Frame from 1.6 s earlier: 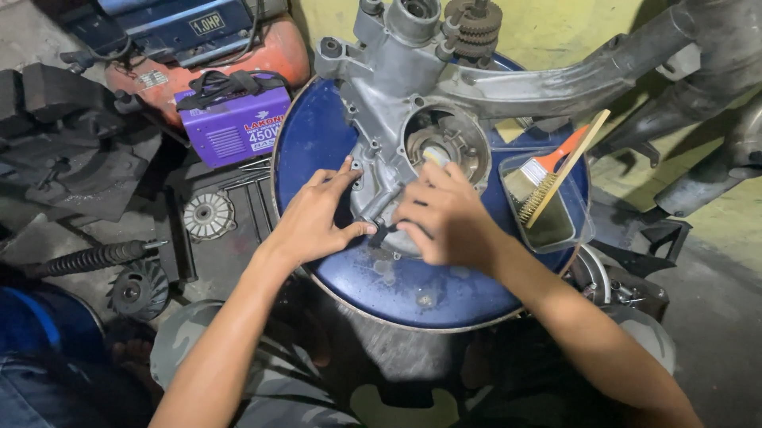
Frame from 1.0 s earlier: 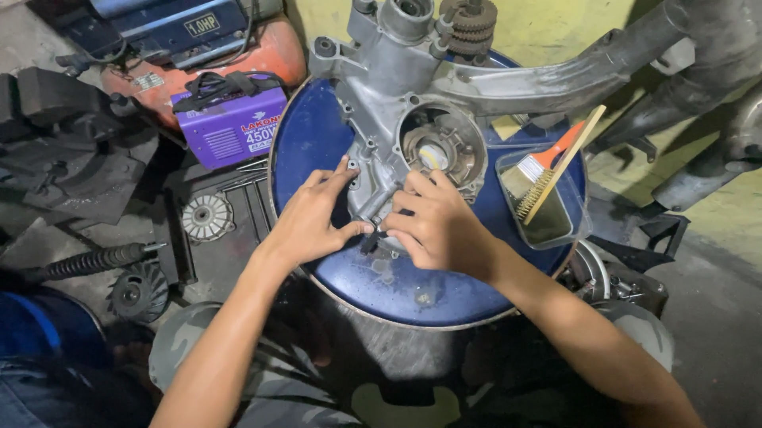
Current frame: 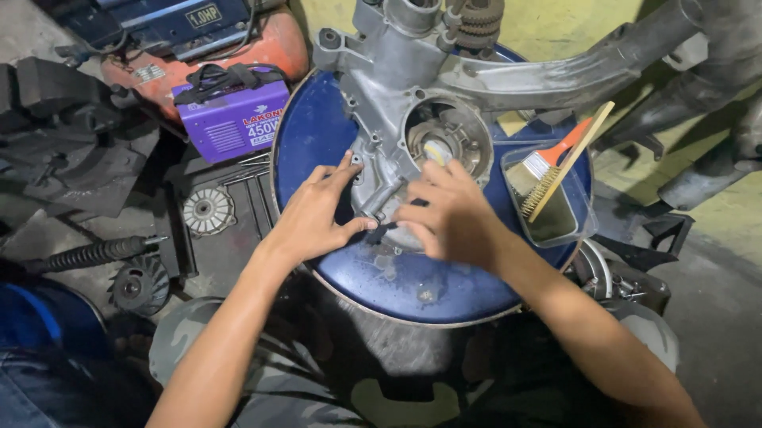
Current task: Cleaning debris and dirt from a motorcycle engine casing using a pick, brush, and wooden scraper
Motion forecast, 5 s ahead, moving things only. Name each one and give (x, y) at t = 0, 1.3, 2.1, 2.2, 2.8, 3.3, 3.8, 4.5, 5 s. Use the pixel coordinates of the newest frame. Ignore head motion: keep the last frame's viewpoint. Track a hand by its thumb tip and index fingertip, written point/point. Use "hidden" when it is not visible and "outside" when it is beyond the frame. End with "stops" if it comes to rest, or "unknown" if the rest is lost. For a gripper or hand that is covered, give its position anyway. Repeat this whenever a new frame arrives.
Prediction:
small black brush: (386, 227) (423, 214) (422, 222) (419, 224) (413, 224) (411, 226) (415, 226) (422, 225) (423, 210)
right hand: (399, 219)/(407, 221) (442, 223)/(444, 226) (441, 232)/(445, 243) (436, 235)/(444, 247) (432, 238)/(426, 238) (426, 248)/(424, 247) (424, 233)/(413, 220) (441, 240)/(430, 240) (443, 235)/(435, 222)

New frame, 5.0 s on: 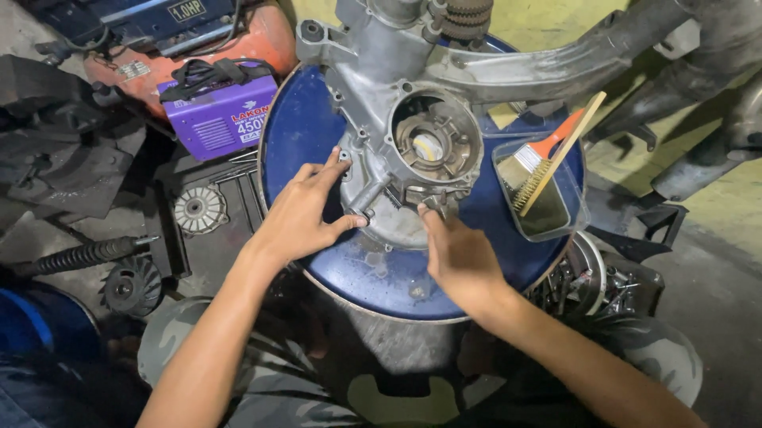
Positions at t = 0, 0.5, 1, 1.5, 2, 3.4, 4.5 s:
small black brush: (412, 207) (408, 216) (405, 208) (396, 202) (382, 190) hidden (382, 134)
right hand: (432, 232)/(425, 219) (426, 230)/(416, 222) (440, 216)/(417, 216) (440, 202)/(423, 211) (387, 171)/(395, 178) (365, 193)/(382, 209) (366, 185)/(375, 190)

